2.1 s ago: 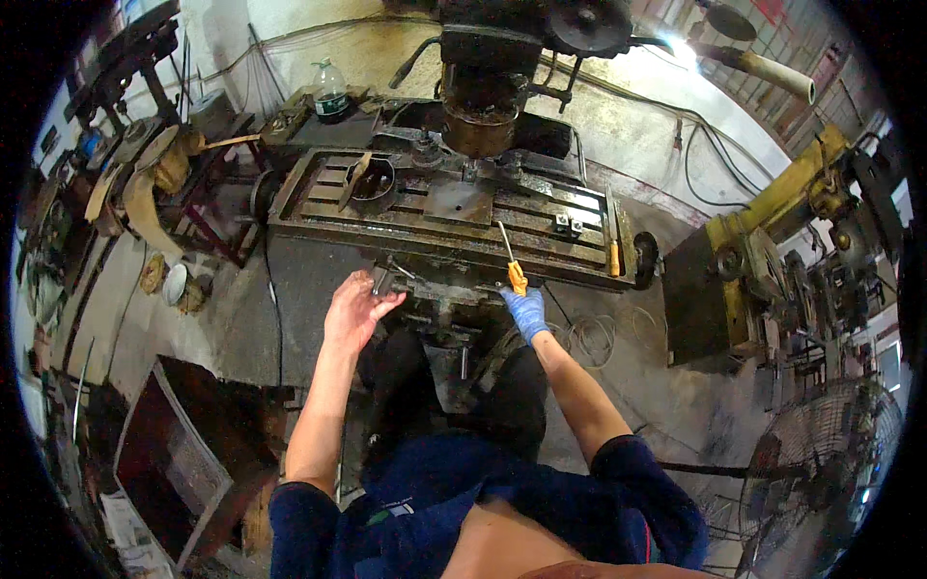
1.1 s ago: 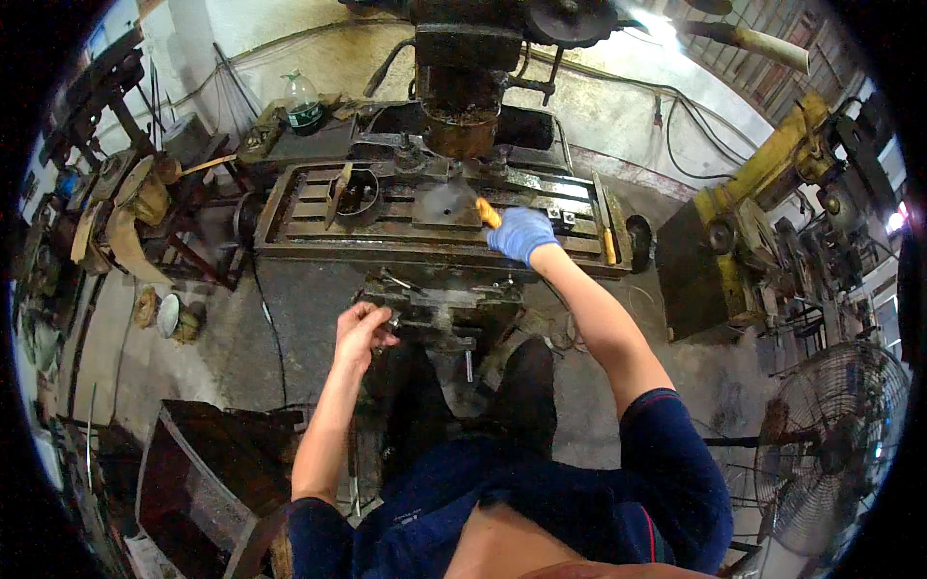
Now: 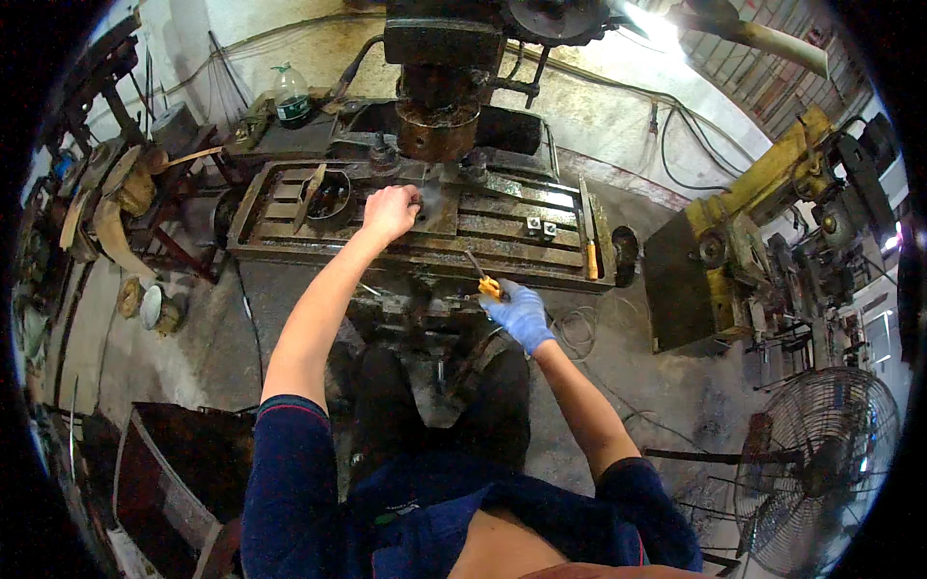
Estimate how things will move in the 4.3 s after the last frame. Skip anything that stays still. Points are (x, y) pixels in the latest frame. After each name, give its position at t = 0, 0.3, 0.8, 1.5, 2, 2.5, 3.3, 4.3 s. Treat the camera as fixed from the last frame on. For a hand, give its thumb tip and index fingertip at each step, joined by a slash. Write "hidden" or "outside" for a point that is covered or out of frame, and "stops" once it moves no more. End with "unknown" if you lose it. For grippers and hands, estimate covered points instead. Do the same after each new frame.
wooden-handled oil brush: (310, 197) (310, 197) (310, 197) (310, 197) (310, 197) (310, 197) (315, 187) (401, 179)
long machine feed lever: (760, 39) (760, 39) (760, 39) (676, 118) (684, 129) (679, 130) (678, 126) (675, 123)
small square metal block: (416, 203) (435, 181) (431, 175) (430, 175) (428, 177) (429, 177) hidden hidden
left hand: (414, 206)/(414, 199) (434, 190)/(432, 182) (432, 184)/(419, 174) (430, 183)/(416, 174) (431, 184)/(418, 178) (431, 182)/(412, 183) (316, 206)/(307, 176) (396, 178)/(395, 176)
right hand: (481, 299)/(494, 292) (549, 324)/(556, 316) (679, 174)/(686, 161) (770, 223)/(739, 214) (766, 216)/(734, 203) (754, 215)/(720, 210) stops

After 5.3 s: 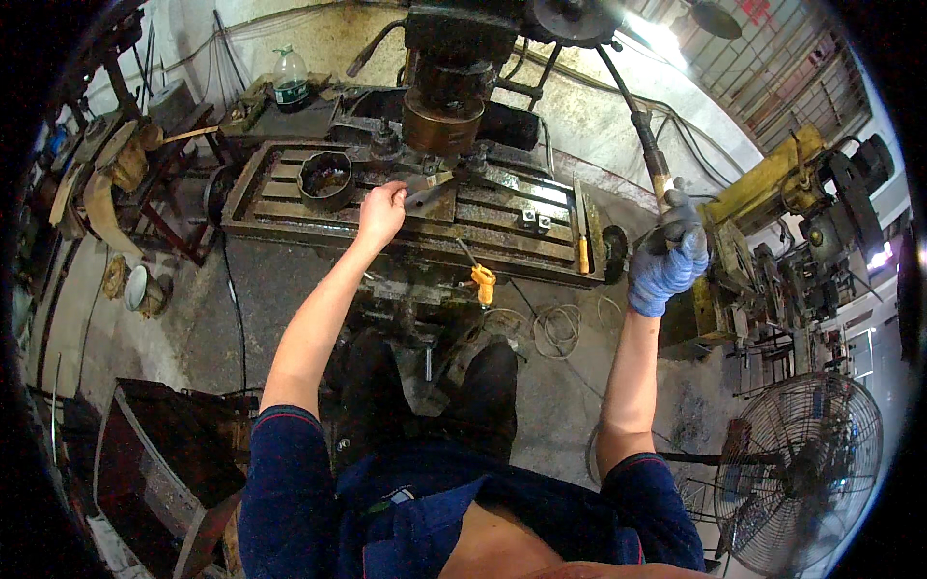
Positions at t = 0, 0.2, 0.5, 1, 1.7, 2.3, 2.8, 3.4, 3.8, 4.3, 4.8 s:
yellow air blow gun: (482, 278) (482, 278) (482, 278) (482, 278) (482, 278) (482, 278) (482, 273) (451, 220) (442, 244) (409, 348) (376, 361)
wooden-handled oil brush: (424, 187) (423, 184) (408, 182) (407, 174) (410, 165) (322, 155) (322, 171) stops
long machine feed lever: (646, 139) (645, 140) (647, 138) (668, 130) hidden hidden (753, 52) stops
small square metal block: hidden hidden hidden hidden hidden hidden hidden hidden hidden (352, 314) (321, 327)
left hand: (403, 190)/(404, 186) (402, 189)/(403, 184) (388, 192)/(391, 186) (387, 186)/(389, 183) (391, 174)/(391, 172) (309, 174)/(306, 163) (294, 211)/(284, 200) (303, 363)/(303, 358) (299, 349)/(302, 345) (350, 299)/(354, 288) (316, 302)/(320, 307)
right hand: (696, 232)/(670, 235) (693, 233)/(665, 237) (693, 227)/(681, 192) (707, 193)/(697, 174) (804, 97)/(787, 82) (557, 279)/(560, 269) (470, 298)/(477, 293) (453, 247)/(481, 244) (449, 272)/(475, 274) (416, 380)/(438, 367) (393, 385)/(405, 368)

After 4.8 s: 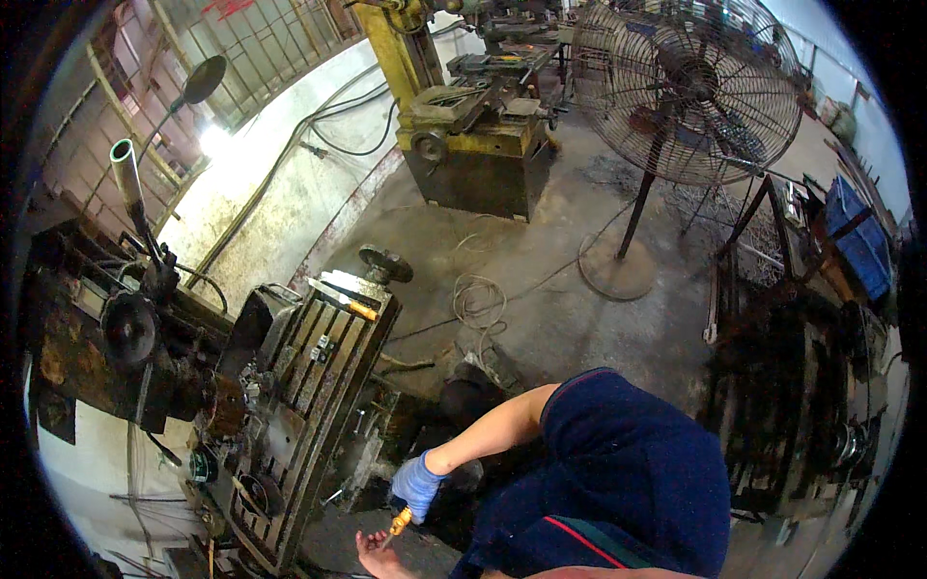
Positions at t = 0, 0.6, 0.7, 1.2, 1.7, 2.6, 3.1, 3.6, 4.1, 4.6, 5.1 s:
yellow air blow gun: (401, 521) (406, 556) (396, 553) (383, 539) (383, 532) (382, 515) (385, 512) (341, 538) (298, 427) (311, 421) (350, 420)
small square metal block: hidden hidden hidden hidden hidden hidden outside outside (283, 485) (274, 430) (278, 437)
left hand: (354, 539)/(360, 537) outside outside outside outside outside outside outside (273, 485)/(278, 478) (285, 446)/(281, 437) (280, 444)/(272, 435)
right hand: (420, 519)/(415, 500) (426, 544)/(427, 522) (426, 543)/(422, 530) (410, 524)/(408, 515) (411, 522)/(412, 510) (412, 504)/(410, 497) (414, 503)/(414, 493) (372, 534)/(371, 511) (326, 436)/(329, 425) (328, 433)/(322, 421) (357, 429)/(358, 411)

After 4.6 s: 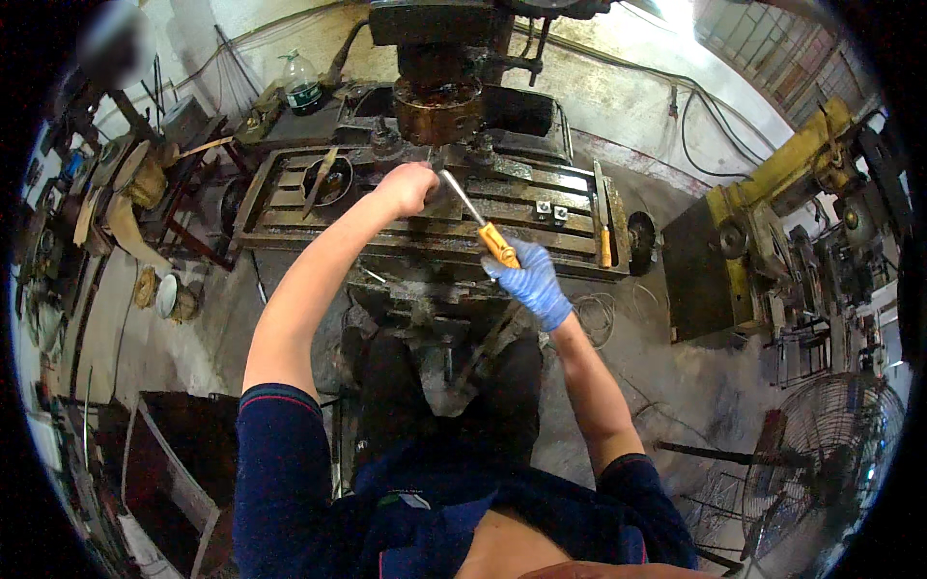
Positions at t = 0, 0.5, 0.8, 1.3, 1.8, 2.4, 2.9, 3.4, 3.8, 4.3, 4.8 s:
yellow air blow gun: (495, 243) (491, 272) (498, 276) stops
long machine feed lever: outside outside outside outside outside (698, 86) (676, 98) (675, 111) (663, 116) (654, 122) (670, 128)
small square metal block: (436, 179) (429, 188) (434, 174) (438, 162) (425, 158) (436, 159) (436, 158) (409, 174) (386, 182) (365, 168) (139, 334)
left hand: (422, 199)/(430, 192) (422, 193)/(428, 179) (431, 184)/(432, 175) (438, 174)/(436, 161) (439, 167)/(422, 159) (438, 167)/(421, 158) (437, 167)/(420, 159) (417, 184)/(411, 178) (396, 192)/(392, 184) (368, 185)/(366, 168) (145, 352)/(137, 331)
right hand: (483, 264)/(488, 246) (478, 279)/(496, 271) (487, 291)/(509, 270) (556, 320)/(565, 305) (826, 80)/(809, 43) (799, 171)/(781, 147) (775, 190)/(743, 168) (765, 209)/(728, 184) (744, 219)/(709, 203) (722, 230)/(686, 216) (720, 203)/(714, 180)

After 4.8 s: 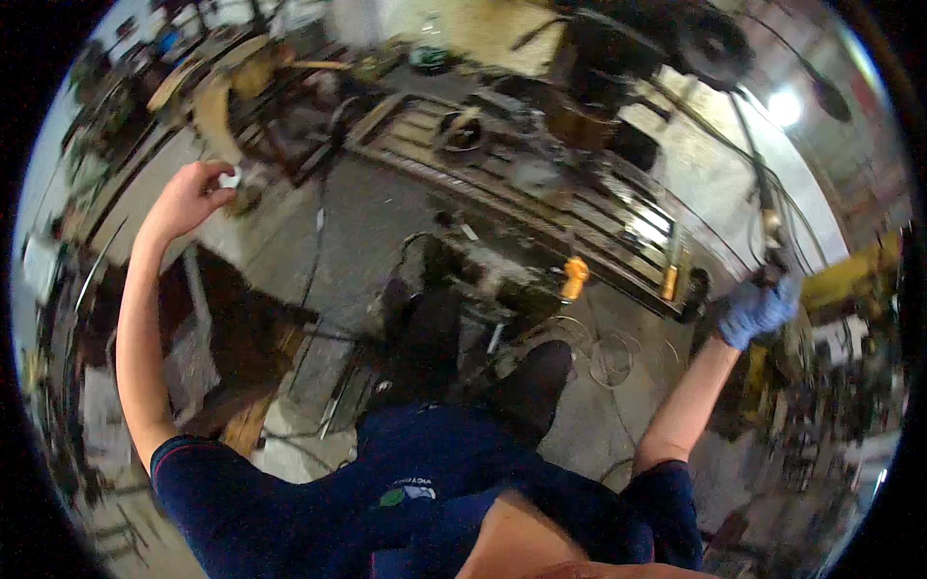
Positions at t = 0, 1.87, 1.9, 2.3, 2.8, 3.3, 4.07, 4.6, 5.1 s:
yellow air blow gun: (575, 274) (575, 270) (574, 269) (629, 265) (575, 193) (533, 300) (568, 265) (576, 272) (576, 272)
long machine feed lever: (763, 191) (832, 124) stops
small square metal block: hidden (383, 200) (394, 201) (411, 215) (420, 242) (466, 253) (546, 164) (535, 167) (546, 165)
left hand: (224, 200)/(224, 178) (369, 208)/(381, 186) (383, 205)/(395, 188) (401, 204)/(409, 198) (412, 224)/(419, 231) (465, 230)/(467, 247) (551, 175)/(540, 162) (527, 174)/(535, 163) (541, 169)/(545, 164)
right hand: (779, 261)/(779, 244) (567, 286)/(566, 286) (565, 283)/(565, 285) (603, 275)/(622, 269) (569, 214)/(591, 224) (531, 335)/(556, 334) (561, 273)/(570, 269) (587, 314)/(593, 308) (607, 345)/(610, 343)

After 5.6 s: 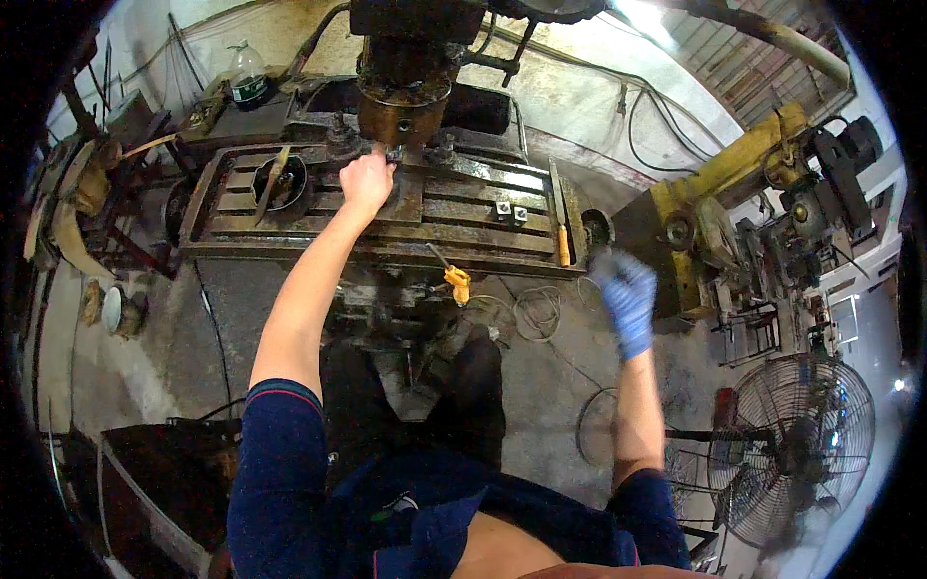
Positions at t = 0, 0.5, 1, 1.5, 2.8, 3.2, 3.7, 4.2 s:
wooden-handled oil brush: (272, 181) (272, 181) (272, 181) (272, 181) (356, 158) (368, 165) (386, 176) (384, 178)
long machine feed lever: (771, 32) (715, 88) (668, 118) (666, 117) (665, 116) (655, 121) (636, 126) (643, 134)
left hand: (390, 168)/(375, 165) (388, 169)/(372, 168) (382, 164)/(374, 163) (321, 188)/(322, 165) (347, 158)/(345, 155) (355, 169)/(353, 163) (362, 182)/(363, 177) (357, 188)/(358, 186)
right hand: (596, 265)/(600, 257) (820, 168)/(799, 129) (748, 220)/(721, 197) (748, 224)/(715, 201) (744, 221)/(713, 196) (731, 231)/(696, 216) (705, 236)/(670, 228) (697, 238)/(669, 221)

